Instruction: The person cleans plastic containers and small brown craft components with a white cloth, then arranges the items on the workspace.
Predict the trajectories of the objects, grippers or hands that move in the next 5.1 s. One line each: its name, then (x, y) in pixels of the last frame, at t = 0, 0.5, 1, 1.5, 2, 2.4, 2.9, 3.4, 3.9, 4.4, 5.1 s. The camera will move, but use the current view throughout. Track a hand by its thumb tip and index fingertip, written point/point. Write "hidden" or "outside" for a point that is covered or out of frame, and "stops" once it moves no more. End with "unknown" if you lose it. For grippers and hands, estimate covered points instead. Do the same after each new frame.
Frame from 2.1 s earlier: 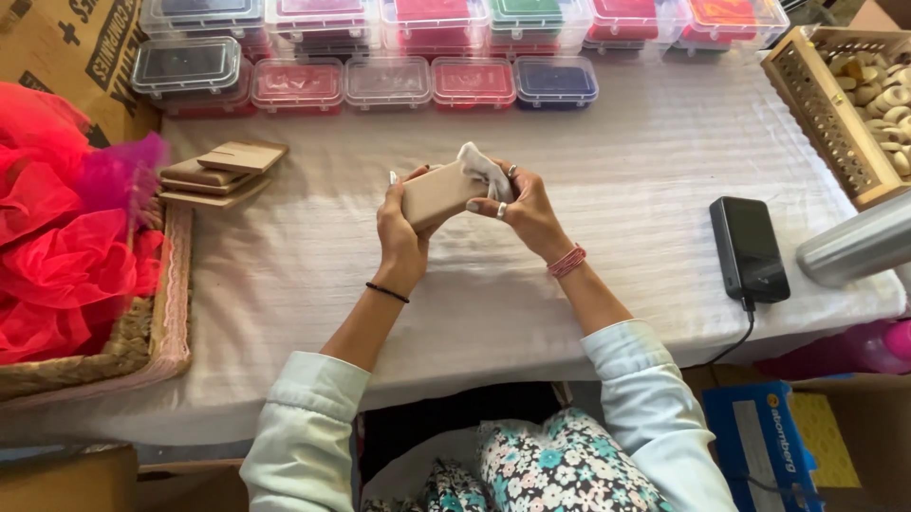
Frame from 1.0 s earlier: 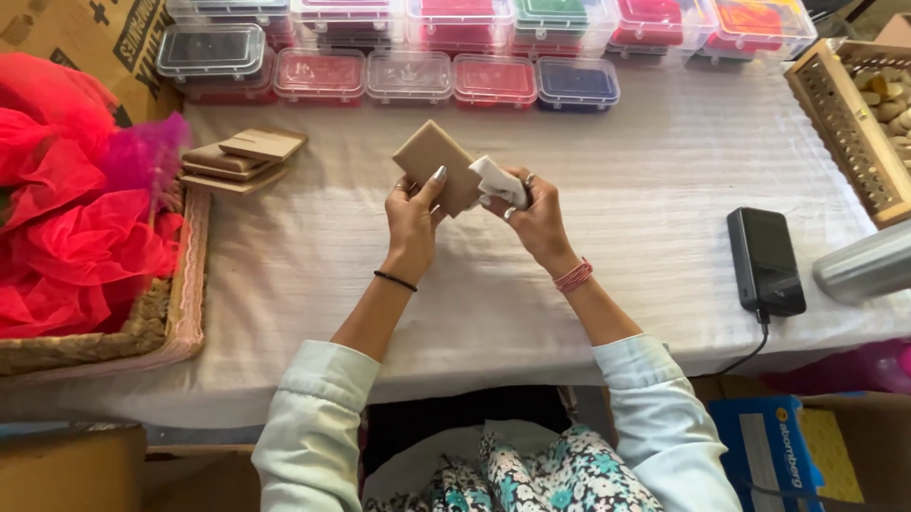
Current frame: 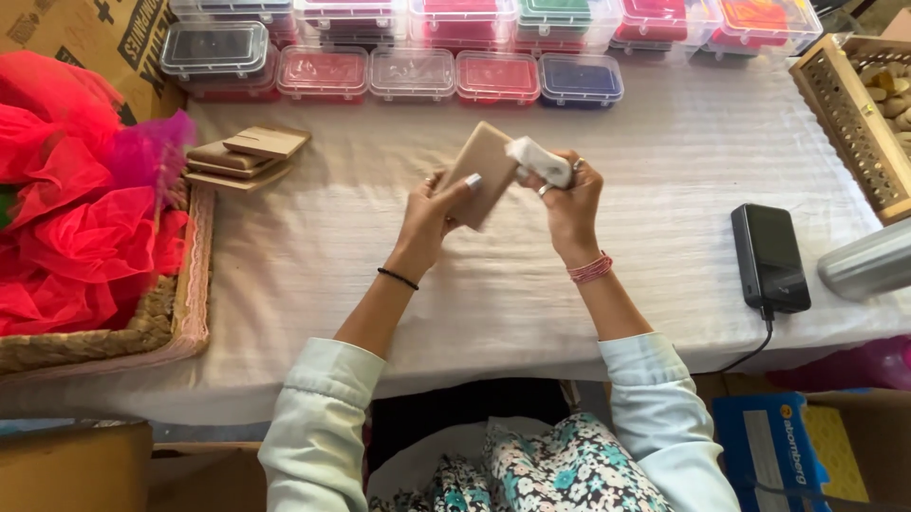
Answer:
white cloth: (539, 162) (489, 189) (507, 163) (521, 168) (477, 164) (456, 165) (526, 155) (488, 165) (478, 165) (496, 159) (456, 182)
brown slotted craft piece: (478, 175) (444, 169) (457, 165) (468, 157) (458, 150) (473, 149) (481, 158) (464, 202) (453, 200) (457, 193) (455, 168)
left hand: (470, 184)/(461, 170) (446, 170)/(442, 165) (450, 172)/(435, 163) (465, 184)/(461, 173) (414, 167)/(455, 163) (424, 167)/(469, 157) (443, 177)/(458, 165) (437, 176)/(481, 175) (419, 171)/(468, 171) (415, 174)/(460, 167) (407, 171)/(457, 165)
right hand: (522, 172)/(531, 158) (476, 206)/(485, 173) (485, 190)/(503, 155) (519, 177)/(527, 153) (471, 216)/(455, 192) (462, 233)/(438, 192) (523, 162)/(531, 147) (488, 201)/(479, 166) (475, 211)/(463, 171) (481, 206)/(476, 152) (463, 233)/(442, 198)

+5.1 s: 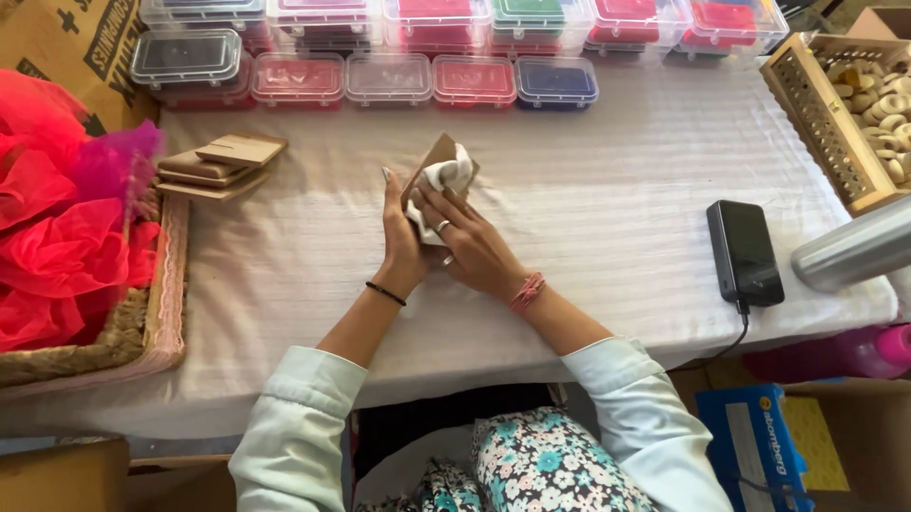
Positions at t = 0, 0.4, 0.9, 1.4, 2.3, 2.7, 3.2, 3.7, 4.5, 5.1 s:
white cloth: (440, 185) (500, 171) (436, 188) (466, 159) (498, 171) (527, 175) (532, 167) (523, 176) (474, 166) (459, 190)
brown slotted craft piece: (438, 171) (451, 192) (443, 191) (435, 191) (443, 177) (524, 155) (538, 166) stops
brown slotted craft piece: (241, 149) (241, 149) (241, 149) (241, 149) (241, 149) (241, 149) (242, 148) (296, 143) (457, 196) (479, 182)
left hand: (390, 175)/(441, 168) (413, 171)/(443, 175) (373, 175)/(447, 167) (400, 175)/(436, 160) (383, 156)/(420, 155) (327, 145)/(260, 103) (289, 153)/(233, 128) (325, 147)/(306, 136) (468, 224)/(431, 147) (463, 220)/(430, 149)
right hand: (449, 235)/(426, 201) (488, 179)/(488, 188) (432, 223)/(418, 175) (458, 204)/(447, 155) (492, 176)/(488, 178) (539, 177)/(529, 159) (528, 159)/(549, 152) (540, 169)/(554, 148) (486, 197)/(473, 173) (476, 215)/(459, 197)

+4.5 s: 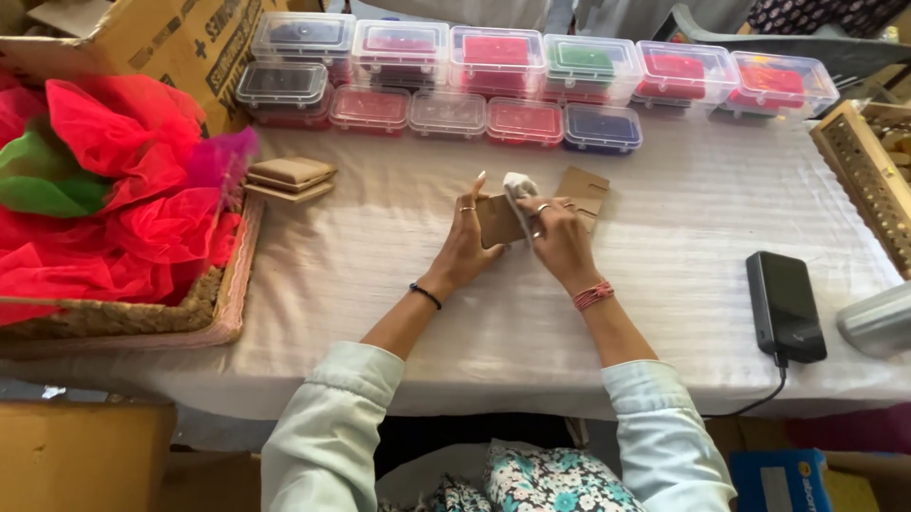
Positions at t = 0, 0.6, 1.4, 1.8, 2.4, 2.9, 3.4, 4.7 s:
white cloth: (520, 196) (503, 216) (532, 198) (525, 198) (517, 199) (496, 212) (504, 199) (536, 197)
brown slotted craft piece: (501, 219) (522, 208) (506, 218) (505, 222) (491, 223) hidden hidden (492, 200)
left hand: (509, 249)/(482, 176) (504, 245)/(482, 177) (511, 247)/(474, 176) (510, 243)/(486, 197) (506, 243)/(485, 194) (471, 197)/(479, 190) (477, 199)/(479, 195) (478, 201)/(464, 179)
right hand: (528, 225)/(517, 202) (517, 240)/(502, 222) (538, 231)/(524, 209) (539, 231)/(521, 208) (526, 237)/(510, 215) (506, 245)/(499, 232) (499, 241)/(493, 222) (533, 203)/(534, 205)

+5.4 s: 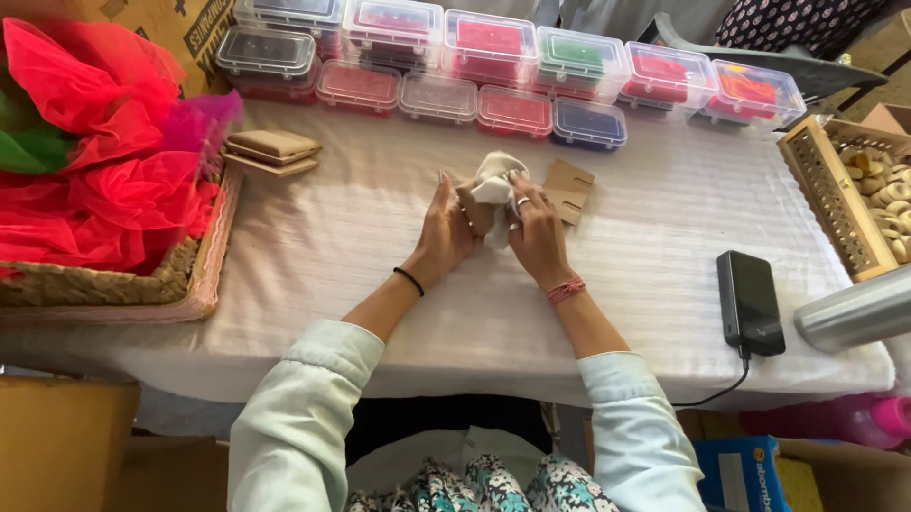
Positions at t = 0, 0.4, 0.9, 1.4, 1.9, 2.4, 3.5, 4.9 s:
white cloth: (497, 179) (510, 167) (504, 164) (489, 169) (493, 174) (483, 194) (524, 183) (495, 199)
brown slotted craft piece: (477, 208) (483, 205) (473, 204) (469, 206) (474, 213) (479, 226) (487, 204) (458, 173)
left hand: (436, 176)/(488, 189) (446, 178)/(485, 183) (442, 178)/(480, 182) (439, 177)/(477, 180) (446, 180)/(480, 184) (468, 188)/(493, 197) (492, 209)/(497, 201) (459, 187)/(458, 179)
right hand: (514, 216)/(504, 180) (528, 204)/(507, 177) (499, 214)/(482, 177) (496, 213)/(481, 171) (500, 208)/(484, 171) (494, 202)/(494, 178) (535, 187)/(538, 175) (497, 204)/(497, 208)

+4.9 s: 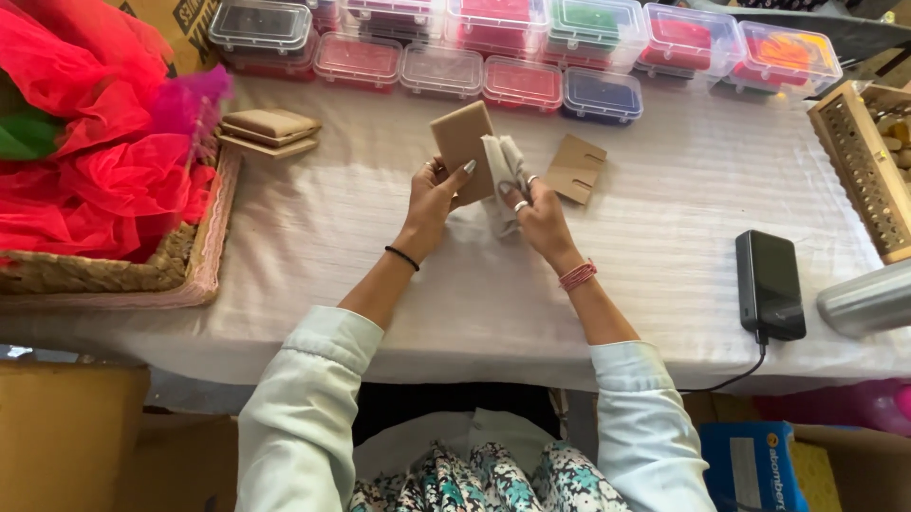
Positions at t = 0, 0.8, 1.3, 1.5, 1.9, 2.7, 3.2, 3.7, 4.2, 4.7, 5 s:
white cloth: (505, 178) (551, 144) (536, 153) (535, 147) (567, 143) (502, 168) (497, 155) (537, 157) (468, 178) (604, 190) (585, 229)
brown slotted craft piece: (467, 151) (512, 199) (512, 210) (497, 182) (509, 200) (482, 196) (463, 167) (502, 183) (482, 154) (459, 152) (461, 163)
left hand: (468, 165)/(467, 157) (488, 178)/(494, 176) (498, 192)/(503, 188) (485, 176)/(488, 170) (491, 192)/(485, 167) (497, 223)/(474, 159) (479, 183)/(454, 146) (456, 156)/(495, 173) (424, 152)/(473, 160) (425, 145)/(472, 144) (432, 148)/(475, 145)
right hand: (507, 183)/(508, 187) (573, 158)/(555, 167) (539, 165)/(530, 190) (542, 166)/(530, 183) (562, 164)/(556, 163) (516, 202)/(497, 178) (514, 201)/(503, 163) (548, 169)/(547, 150) (478, 224)/(453, 199) (636, 156)/(623, 163) (562, 184)/(602, 185)

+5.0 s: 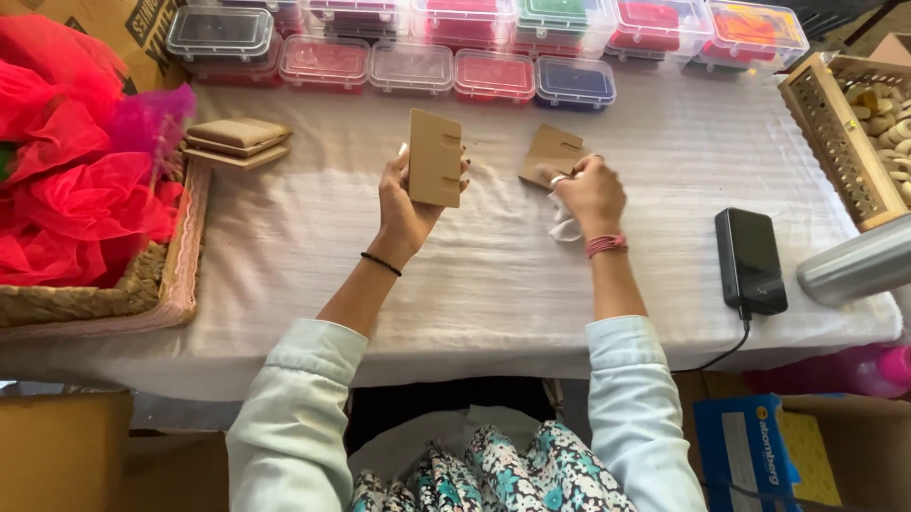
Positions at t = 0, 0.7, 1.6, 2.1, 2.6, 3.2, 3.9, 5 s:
white cloth: (565, 216) (524, 219) (514, 212) (512, 213) (497, 207) (497, 211) (524, 185) (488, 165)
brown slotted craft piece: (551, 156) (494, 157) (472, 180) (460, 184) (466, 183) (465, 190) (459, 186) (439, 173)
brown slotted craft piece: (434, 158) (446, 164) (443, 180) (449, 164) (467, 179) (470, 186) (469, 184) (449, 171)
left hand: (403, 145)/(447, 139) (435, 157)/(441, 143) (432, 153)/(468, 164) (440, 159)/(481, 169) (467, 172)/(485, 176) (474, 184)/(489, 191) (485, 203)/(471, 153) (454, 166)/(455, 152)
right hand: (538, 172)/(579, 171) (508, 180)/(518, 152) (523, 184)/(497, 164) (517, 182)/(488, 154) (461, 239)/(494, 130) (459, 244)/(498, 131) (531, 177)/(565, 121) (499, 188)/(496, 134)

